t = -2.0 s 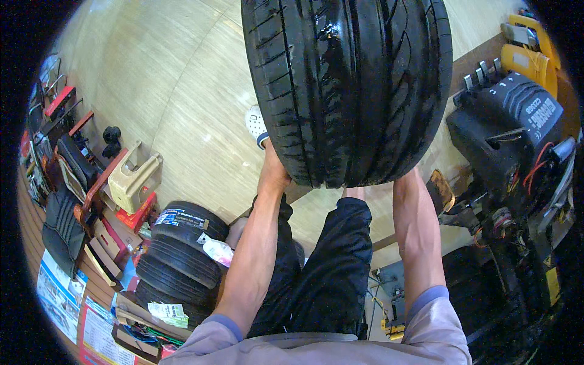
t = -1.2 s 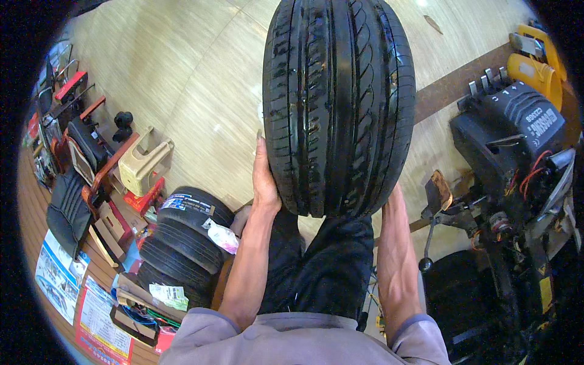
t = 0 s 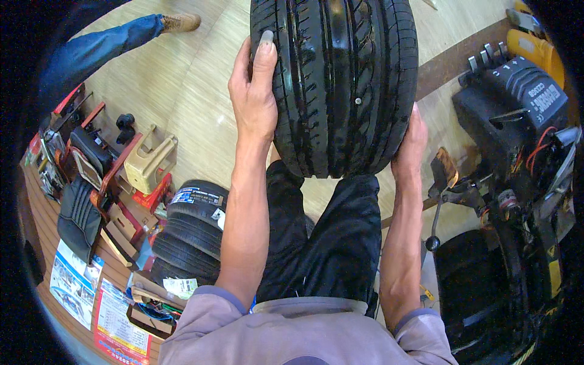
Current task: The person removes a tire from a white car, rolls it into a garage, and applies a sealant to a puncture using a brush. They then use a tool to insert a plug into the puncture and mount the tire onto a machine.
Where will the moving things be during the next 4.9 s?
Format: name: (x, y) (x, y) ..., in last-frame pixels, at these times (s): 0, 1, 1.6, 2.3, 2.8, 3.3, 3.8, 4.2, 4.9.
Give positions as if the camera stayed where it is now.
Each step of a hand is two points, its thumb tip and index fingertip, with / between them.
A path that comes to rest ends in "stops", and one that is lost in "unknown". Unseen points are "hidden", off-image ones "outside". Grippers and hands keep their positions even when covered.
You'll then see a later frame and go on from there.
black tire on alloy wheel: (334, 78) (337, 24) (356, 55) (342, 46) (322, 38) (361, 39) (339, 47) (330, 41) (329, 36)
wooden-handled brush: hidden hidden (508, 220) (510, 222) (500, 221) (503, 226) (475, 100) (426, 42) (431, 35)
left hand: (268, 43)/(266, 36) (345, 52)/(329, 17) (302, 26)/outside (280, 41)/outside (241, 22)/outside (300, 36)/(291, 2) (304, 54)/(304, 23) (311, 69)/(315, 39) (313, 67)/(319, 42)
right hand: (415, 104)/(393, 98) (380, 50)/(383, 49) (492, 209)/(493, 211) (512, 216)/(509, 214) (503, 228)/(499, 226) (499, 227)/(499, 220) (504, 109)/(496, 111) (475, 42)/(457, 47) (482, 33)/(465, 40)

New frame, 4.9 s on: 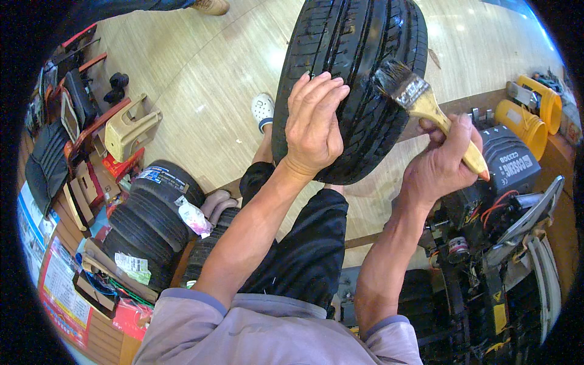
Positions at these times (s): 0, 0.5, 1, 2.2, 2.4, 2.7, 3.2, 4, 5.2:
wooden-handled brush: (426, 109) (432, 119) (430, 131) (426, 108) (433, 115) (411, 119) (400, 148) (391, 142) (424, 172)
left hand: (329, 104)/(343, 87) (329, 108)/(344, 94) (329, 112)/(343, 96) (333, 112)/(345, 100) (334, 114)/(345, 103) (330, 116)/(341, 105) (331, 116)/(342, 106) (323, 120)/(332, 120) (339, 125)/(340, 109)
right hand: (465, 118)/(450, 118) (465, 130)/(457, 130) (459, 139)/(455, 139) (455, 105)/(448, 109) (461, 114)/(456, 117) (422, 118)/(425, 122) (396, 165)/(406, 158) (383, 164)/(391, 150) (439, 206)/(440, 187)

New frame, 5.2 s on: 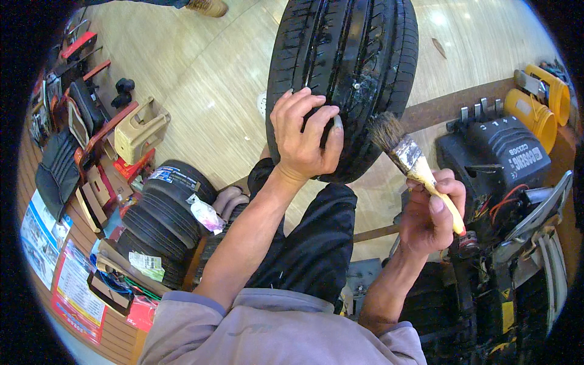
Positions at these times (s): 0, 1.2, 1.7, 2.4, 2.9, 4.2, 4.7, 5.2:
black tire on alloy wheel: (342, 82) (351, 77) (326, 60) (314, 56) (350, 50) (364, 35) (354, 33) (373, 22)
wooden-handled brush: (420, 171) (450, 263) (449, 250) (457, 235) hidden hidden hidden hidden
clear plastic bottle: (530, 83) (530, 83) (530, 83) (530, 83) (530, 83) (530, 83) (525, 88) (519, 78)
blue bottle cap: hidden hidden hidden hidden (550, 93) (550, 93) (544, 89) (539, 85)
left hand: (334, 122)/(334, 107) (313, 47)/(307, 12) (280, 15)/outside outside (299, 30)/outside (313, 50)/(268, 31) (302, 20)/(249, 8) (325, 31)/(274, 9)
right hand: (437, 205)/(439, 185) (461, 269)/(459, 268) (461, 262)/(459, 257) (465, 247)/(465, 247) (433, 233)/(437, 232) (530, 87)/(530, 92) (538, 92)/(539, 91) (531, 83)/(536, 88)

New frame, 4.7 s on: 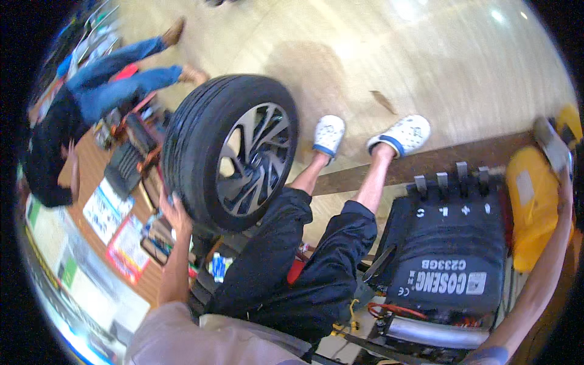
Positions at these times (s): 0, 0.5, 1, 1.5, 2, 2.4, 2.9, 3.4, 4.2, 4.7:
black tire on alloy wheel: (232, 152) (225, 157) (210, 164) (209, 168) (216, 173) stops
clear plastic bottle: (551, 144) (544, 126) (444, 155) (344, 231) (317, 254) (280, 279) (246, 362) outside outside outside
blue bottle cap: (570, 164) (567, 151) (436, 235) (320, 292) (281, 313) (255, 330) outside outside outside hidden
left hand: (174, 194)/(162, 187) (184, 194)/(168, 186) (188, 196)/(170, 185) (189, 198)/(170, 189) (213, 232)/(190, 218) (269, 305)/(269, 291) (241, 356)/outside (244, 362)/outside outside outside
right hand: (565, 160)/(572, 153) (557, 142)/(567, 149) (450, 207)/(467, 213) (346, 274)/(365, 278) (311, 295)/(325, 300) (288, 320)/(296, 323) outside outside outside outside

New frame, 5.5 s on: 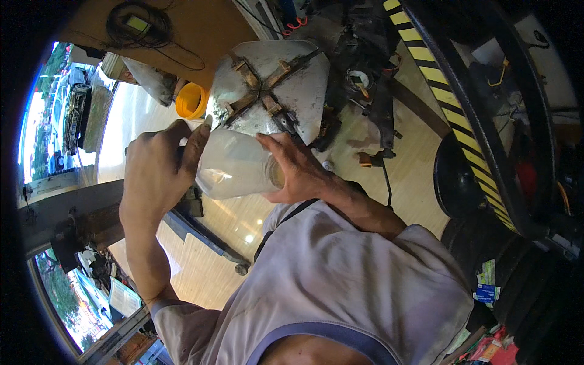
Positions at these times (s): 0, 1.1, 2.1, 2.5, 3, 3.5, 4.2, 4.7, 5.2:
clear plastic bottle: (237, 165) (239, 172) (382, 93) (390, 87) (389, 92) (390, 95) (394, 92) stops
blue bottle cap: hidden (189, 174) (241, 223) (251, 231) (256, 243) hidden hidden hidden (260, 245)
left hand: (202, 133)/(191, 138) (186, 189)/(191, 159) (249, 191)/(253, 199) (253, 226)/(257, 232) (257, 239)/(261, 247) (261, 252)/(264, 258) (258, 247)/(262, 254) (259, 244)/(264, 251) (257, 242)/(260, 250)
right hand: (267, 190)/(259, 132) (259, 202)/(263, 153) (378, 114)/(398, 91) (391, 109)/(404, 86) (396, 111)/(400, 87) stops

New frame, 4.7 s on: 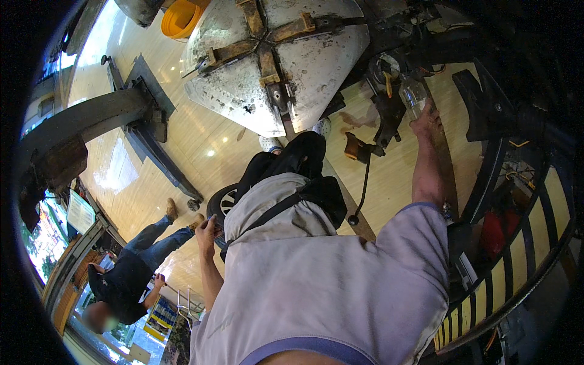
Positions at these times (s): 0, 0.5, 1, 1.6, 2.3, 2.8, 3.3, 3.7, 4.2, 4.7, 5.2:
clear plastic bottle: (418, 101) (418, 102) (416, 102) (421, 103) (426, 98) (406, 96) (402, 104) (250, 155) (175, 184) (154, 192) (151, 197)
blue bottle cap: hidden (213, 214) hidden hidden hidden hidden (204, 146) (179, 165) (132, 202) (124, 231) (124, 229)
left hand: (213, 216)/(217, 221) (211, 212)/(213, 218) (214, 216)/(217, 221) (215, 216)/(218, 219) (213, 212)/(215, 217) (202, 201)/(206, 206) (207, 150)/(211, 147) (183, 185)/(183, 156) (135, 214)/(137, 198) (129, 236)/(118, 221) (123, 233)/(123, 221)
right hand: (414, 122)/(430, 98) (413, 121)/(427, 98) (411, 118)/(424, 93) (418, 115)/(426, 90) (422, 104)/(425, 81) (400, 115)/(424, 92) (376, 124)/(416, 112) (262, 175)/(274, 147) (206, 193)/(165, 182) (181, 193)/(139, 189) (176, 197)/(136, 194)

